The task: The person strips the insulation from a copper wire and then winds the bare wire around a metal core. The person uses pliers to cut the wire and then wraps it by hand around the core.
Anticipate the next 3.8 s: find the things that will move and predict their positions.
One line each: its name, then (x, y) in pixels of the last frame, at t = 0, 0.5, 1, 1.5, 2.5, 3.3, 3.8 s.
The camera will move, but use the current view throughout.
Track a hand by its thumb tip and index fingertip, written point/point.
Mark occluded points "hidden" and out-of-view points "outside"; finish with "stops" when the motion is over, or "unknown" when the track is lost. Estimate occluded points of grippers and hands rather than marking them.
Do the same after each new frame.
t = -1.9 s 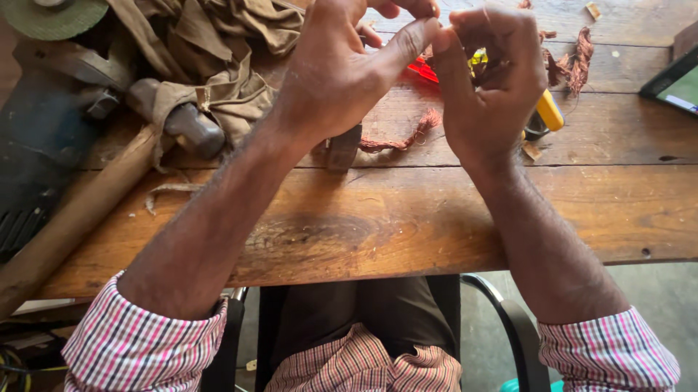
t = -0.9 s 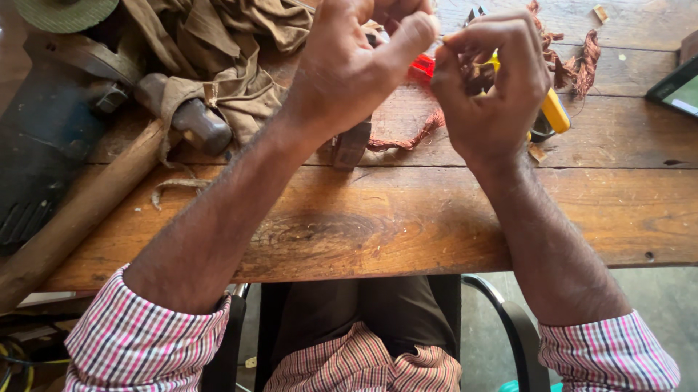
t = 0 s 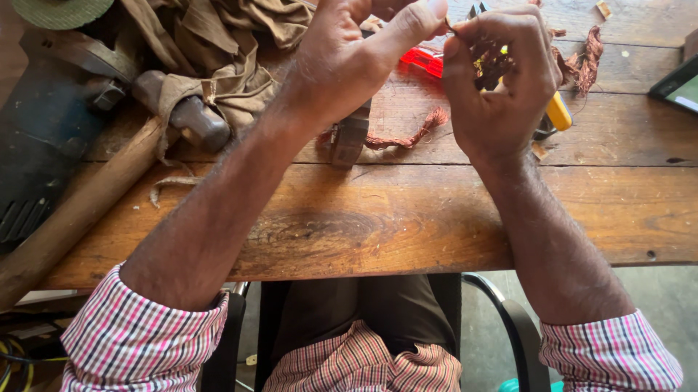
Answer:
loose bundle of copper wire: (491, 63) (509, 44) (470, 53) (471, 47) (461, 54) (462, 48) (483, 39)
left hand: (434, 10)/(444, 13) (448, 29)/(455, 18) (441, 26)/(438, 18) (438, 27)/(433, 23) (410, 11)/(415, 18) (435, 24)/(433, 22) (433, 18)/(414, 36)
right hand: (455, 34)/(470, 33) (483, 24)/(492, 23) (450, 45)/(461, 16) (438, 44)/(442, 38) (456, 38)/(458, 27) (443, 43)/(443, 34) (446, 44)/(447, 43)

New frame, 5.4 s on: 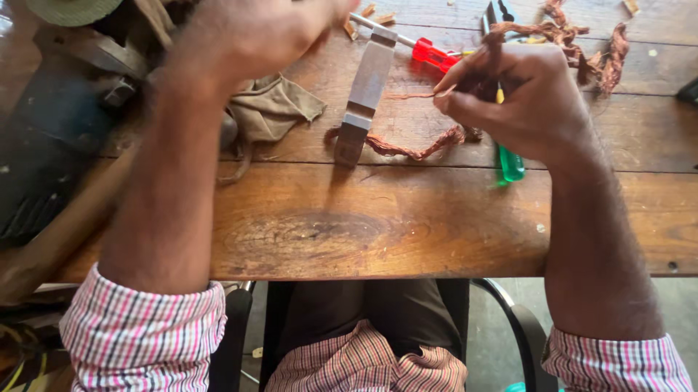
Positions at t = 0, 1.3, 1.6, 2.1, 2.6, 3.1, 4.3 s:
loose bundle of copper wire: (489, 68) (406, 110) (403, 108) (404, 110) (395, 113) (393, 109) (399, 105)
left hand: (324, 19)/(322, 9) (346, 108)/(348, 105) (344, 106)/(345, 102) (341, 103)/(345, 99) (332, 107)/(347, 98) (363, 117)/(378, 100) (344, 108)/(348, 106)
right hand: (444, 98)/(446, 88) (385, 121)/(399, 107) (382, 122)/(406, 114) (383, 127)/(397, 106) (379, 127)/(387, 106) (382, 119)/(390, 104) (389, 116)/(402, 108)

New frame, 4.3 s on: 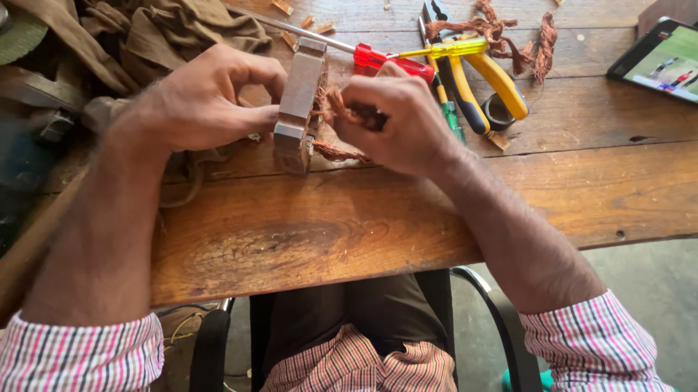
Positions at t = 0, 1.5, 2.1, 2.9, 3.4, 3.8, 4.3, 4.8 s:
loose bundle of copper wire: (344, 109) (337, 118) (336, 116) (338, 118) (336, 114) (333, 119) stops
left hand: (290, 117)/(295, 115) (286, 120)/(288, 124) (291, 113)/(298, 118) (292, 110)/(297, 119) (291, 105)/(295, 105) (282, 104)/(281, 105) (285, 111)/(292, 103) (278, 110)/(289, 101)
right hand: (336, 121)/(348, 112) (335, 137)/(345, 120) (334, 130)/(329, 105) stops

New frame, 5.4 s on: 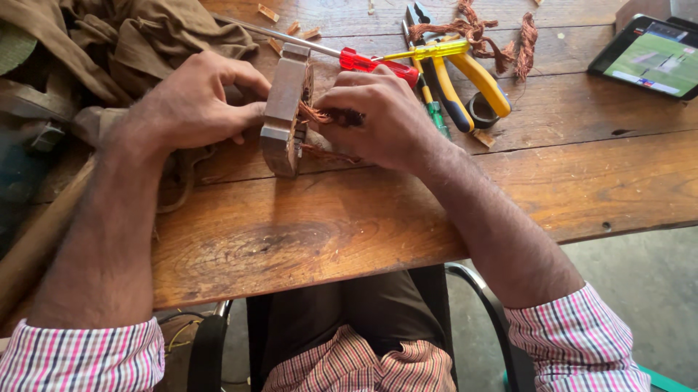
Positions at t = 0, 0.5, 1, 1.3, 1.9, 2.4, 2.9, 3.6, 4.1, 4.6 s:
loose bundle of copper wire: (321, 115) (321, 116) (319, 118) (319, 118) (339, 117) (339, 117) (334, 119) (325, 119) stops
metal stator core with attached copper strand: (286, 109) (288, 109) (286, 110) (286, 110) (290, 110) (304, 110) (310, 106) (305, 104) (296, 110) (290, 109)
right hand: (319, 130)/(316, 109) (314, 126)/(315, 109) (315, 130)/(313, 110) (319, 132)/(316, 110) (365, 164)/(367, 122) (407, 248)/(419, 213) (325, 138)/(317, 104) (324, 127)/(320, 106) (322, 130)/(314, 105) (312, 127)/(310, 105)

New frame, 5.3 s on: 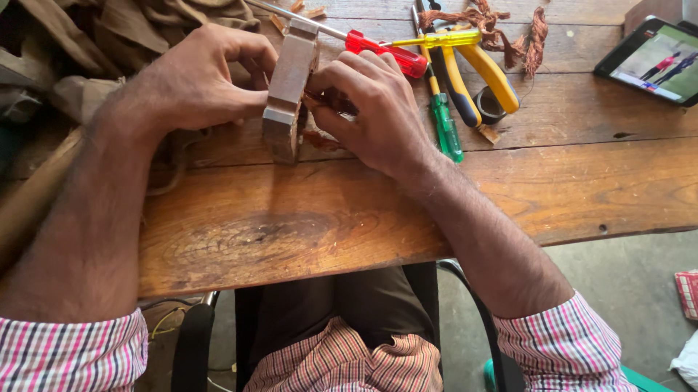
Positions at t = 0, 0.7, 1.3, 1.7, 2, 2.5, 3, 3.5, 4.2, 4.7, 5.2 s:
loose bundle of copper wire: (329, 102) (327, 112) (342, 106) (336, 105) (332, 99) (336, 104) (344, 111) (343, 94) (341, 104) (338, 106) (334, 115)
left hand: (287, 105)/(285, 85) (278, 102)/(273, 97) (284, 99)/(278, 88) (297, 112)/(286, 84) (302, 105)/(297, 81) (296, 101)/(303, 86) (280, 100)/(280, 96) (292, 96)/(288, 90) (296, 100)/(288, 90) (285, 100)/(284, 90) (287, 115)/(289, 92)
right hand: (316, 111)/(319, 90) (307, 121)/(333, 99) (331, 118)/(327, 91) (324, 109)/(327, 84) (328, 109)/(324, 82) (321, 106)/(324, 90) (331, 130)/(330, 97) (327, 97)/(329, 84) (330, 109)/(333, 98) (326, 113)/(331, 99) (323, 121)/(324, 101)

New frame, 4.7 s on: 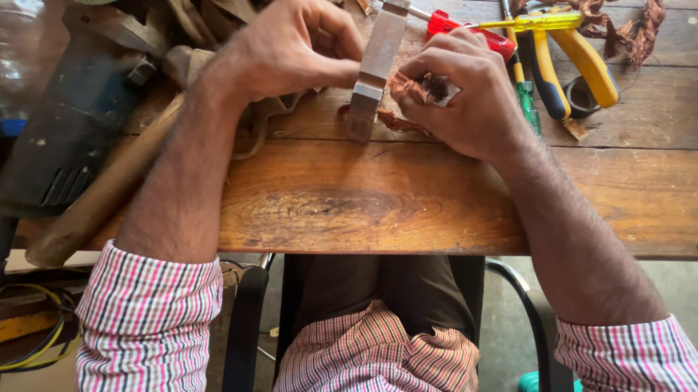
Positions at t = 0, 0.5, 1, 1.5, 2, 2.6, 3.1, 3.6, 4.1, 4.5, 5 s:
loose bundle of copper wire: (414, 88) (408, 98) (409, 96) (408, 96) (444, 77) (519, 56) (506, 53) (511, 42) (480, 56) (431, 85) (408, 85)
left hand: (364, 79)/(362, 70) (362, 95)/(366, 72) (346, 87)/(357, 78) (340, 86)/(358, 76) (356, 63)/(361, 36) (406, 80)/(394, 65) (407, 91)/(399, 75) (407, 64)/(390, 50) (395, 59)/(381, 42) (368, 79)/(367, 38) (359, 75)/(373, 64)
right hand: (400, 96)/(407, 81) (395, 104)/(400, 83) (391, 103)/(402, 87) (395, 101)/(401, 85) (427, 82)/(437, 63) (504, 51)/(515, 45) (496, 54)/(502, 54) (484, 35)/(494, 32) (453, 64)/(456, 50) (422, 98)/(425, 78) (402, 96)/(400, 75)

